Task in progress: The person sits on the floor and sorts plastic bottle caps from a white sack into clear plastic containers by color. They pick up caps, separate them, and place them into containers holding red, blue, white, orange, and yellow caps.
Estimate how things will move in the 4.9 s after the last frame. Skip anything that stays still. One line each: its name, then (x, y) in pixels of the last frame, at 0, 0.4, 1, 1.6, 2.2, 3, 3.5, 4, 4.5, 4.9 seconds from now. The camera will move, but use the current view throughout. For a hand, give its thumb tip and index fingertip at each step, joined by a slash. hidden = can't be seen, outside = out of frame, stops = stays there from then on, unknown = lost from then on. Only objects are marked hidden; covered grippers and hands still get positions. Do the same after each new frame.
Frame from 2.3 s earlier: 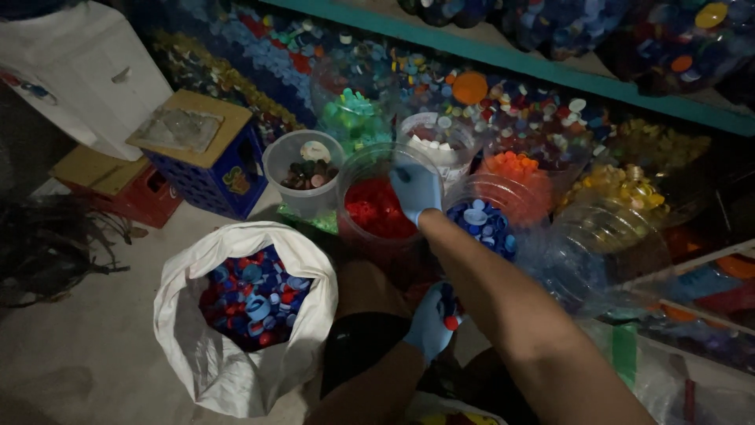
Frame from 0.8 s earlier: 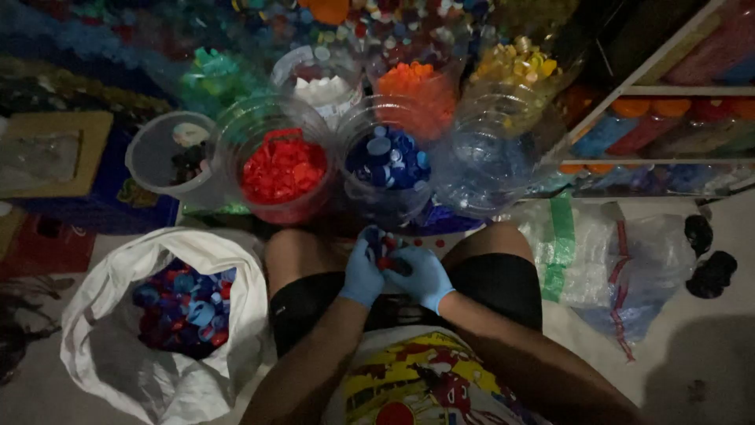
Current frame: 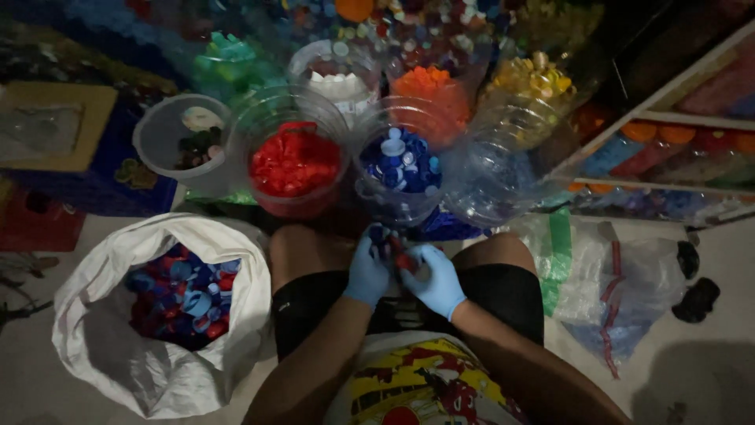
handful of red and blue bottle caps: (382, 243) (387, 237) (389, 247) (385, 247) (388, 245) (389, 246) (388, 245) (392, 250) (388, 267) (401, 278)
red bottle cap: (403, 262) (370, 223) (290, 136) hidden hidden hidden hidden hidden hidden hidden
small white bottle cap: hidden hidden hidden hidden hidden hidden (398, 253) (394, 188) (353, 49) (345, 30)
left hand: (376, 224)/(383, 226) (376, 233)/(381, 227) (408, 253)/(391, 230) (402, 255)/(394, 231) (379, 230)/(388, 232) (384, 225)/(391, 230) (382, 231)/(389, 228) (366, 247)/(373, 237) (384, 255)/(380, 265) (416, 277)/(407, 274)
right hand: (401, 271)/(406, 254) (365, 235)/(371, 215) (287, 145)/(298, 133) (312, 147)/(318, 127) (406, 267)/(401, 252) (396, 267)/(399, 262) (398, 259)/(399, 254) (393, 196)/(395, 188) (361, 53)/(358, 40) (346, 34)/(352, 29)

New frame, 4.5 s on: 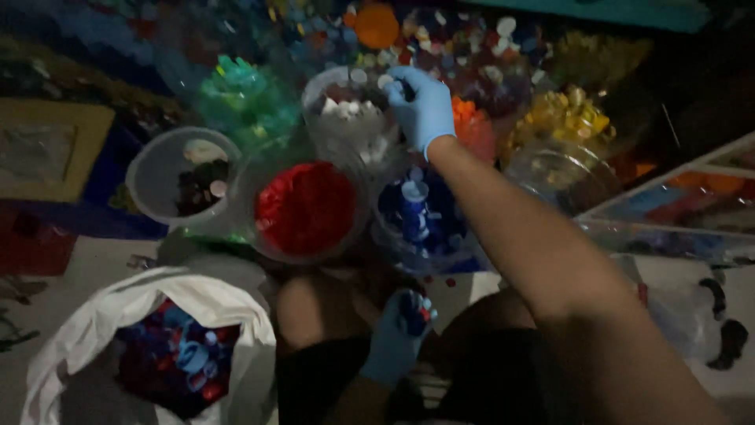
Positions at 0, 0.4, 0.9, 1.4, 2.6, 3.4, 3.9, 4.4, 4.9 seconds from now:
handful of red and blue bottle caps: (414, 313) (423, 317) (414, 314) (413, 284) (421, 308) stops
small white bottle cap: (386, 83) (374, 58) hidden hidden hidden hidden hidden hidden hidden
dark blue bottle cap: hidden hidden hidden hidden (438, 307) (454, 201) (453, 171) (477, 291) (442, 303)
left hand: (410, 300)/(406, 311) (439, 317)/(429, 313) (396, 299)/(408, 293) (404, 273)/(410, 268) (423, 287)/(429, 283) (414, 288)/(427, 288) (416, 285)/(426, 286) (422, 285)/(428, 285) (428, 285)/(431, 286)
right hand: (394, 87)/(392, 73) (375, 63)/(381, 57) (385, 105)/(387, 88) (451, 312)/(453, 290) (431, 309)/(433, 288) (445, 211)/(449, 181) (445, 177)/(455, 149) (459, 281)/(464, 260) (435, 311)/(436, 289)

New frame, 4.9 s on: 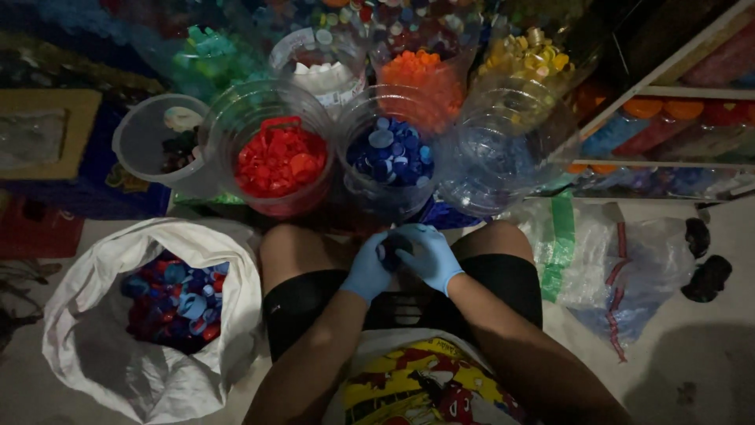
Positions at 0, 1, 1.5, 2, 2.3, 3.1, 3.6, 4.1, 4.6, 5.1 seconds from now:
dark blue bottle cap: (401, 244) hidden hidden (423, 239) (429, 227) (407, 128) hidden hidden hidden hidden
right hand: (394, 251)/(395, 231) (398, 247)/(402, 232) (400, 246)/(404, 230) (403, 241)/(414, 225) (406, 226)/(418, 215) (392, 128)/(401, 110) (409, 226)/(410, 212) (384, 272)/(384, 255) (394, 255)/(390, 245) (404, 241)/(400, 228)

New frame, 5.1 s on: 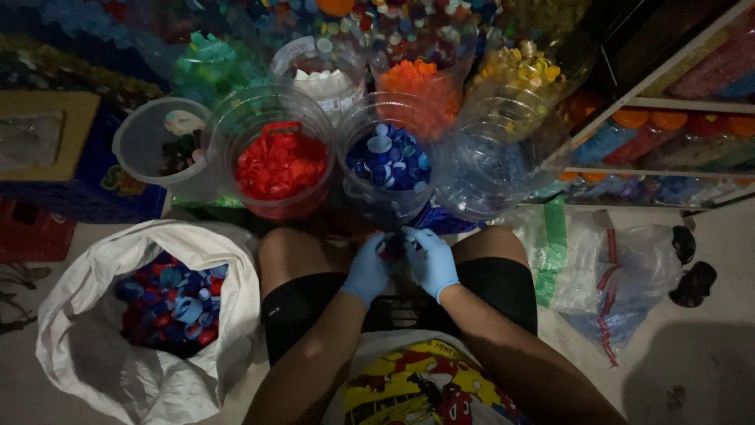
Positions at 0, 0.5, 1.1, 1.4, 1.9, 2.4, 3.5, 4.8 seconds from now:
blue bottle cap: hidden (401, 244) (400, 245) (400, 244) (400, 246) (396, 247) (406, 203) hidden
right hand: (405, 246)/(402, 233) (400, 239)/(402, 229) (399, 253)/(398, 233) (398, 254)/(400, 233) (398, 252)/(403, 233) (402, 247)/(399, 240) (404, 215)/(406, 193) (402, 254)/(401, 238)

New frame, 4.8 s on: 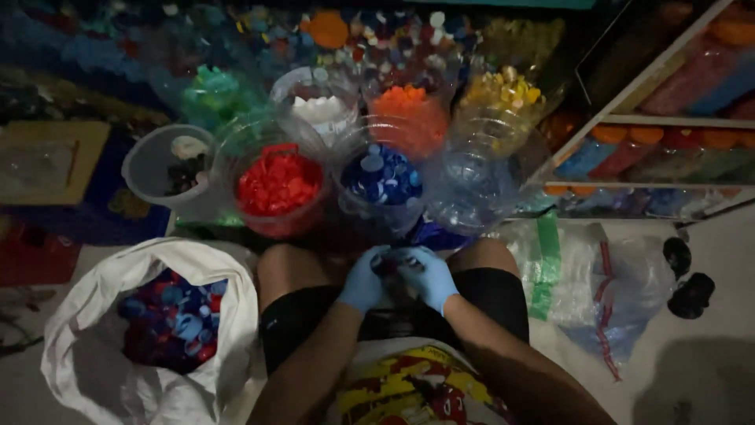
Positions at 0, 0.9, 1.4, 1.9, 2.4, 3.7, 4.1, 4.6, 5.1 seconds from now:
red bottle cap: hidden (396, 261) (399, 261) (398, 209) (399, 148) hidden hidden hidden hidden
right hand: (398, 270)/(397, 255) (396, 269)/(400, 254) (395, 268)/(402, 259) (391, 219)/(398, 206) (381, 156)/(393, 137) (400, 272)/(401, 255) (395, 279)/(392, 265) (394, 282)/(394, 257) (393, 282)/(390, 257)

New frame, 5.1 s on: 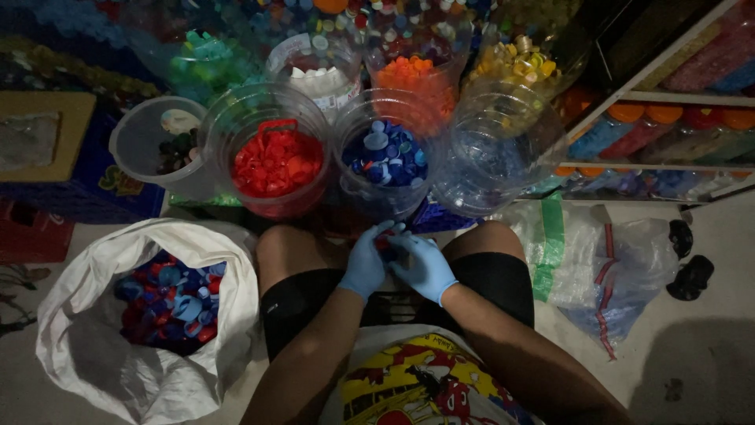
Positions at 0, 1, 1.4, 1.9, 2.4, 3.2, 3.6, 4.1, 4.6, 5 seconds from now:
handful of red and blue bottle caps: (385, 244) (382, 243) (378, 245) (381, 248) (385, 246) (402, 245) (398, 245) (384, 240) stops
red bottle cap: hidden hidden (398, 124) (403, 127) (406, 182) (409, 249) (407, 242) (390, 236) (294, 168) hidden
right hand: (393, 266)/(390, 240) (389, 214)/(391, 190) (386, 133)/(386, 101) (392, 132)/(399, 109) (400, 261)/(402, 251) (398, 255)/(397, 233) (401, 252)/(404, 230) (393, 248)/(395, 233) (290, 185)/(295, 160) (260, 161)/(276, 134)

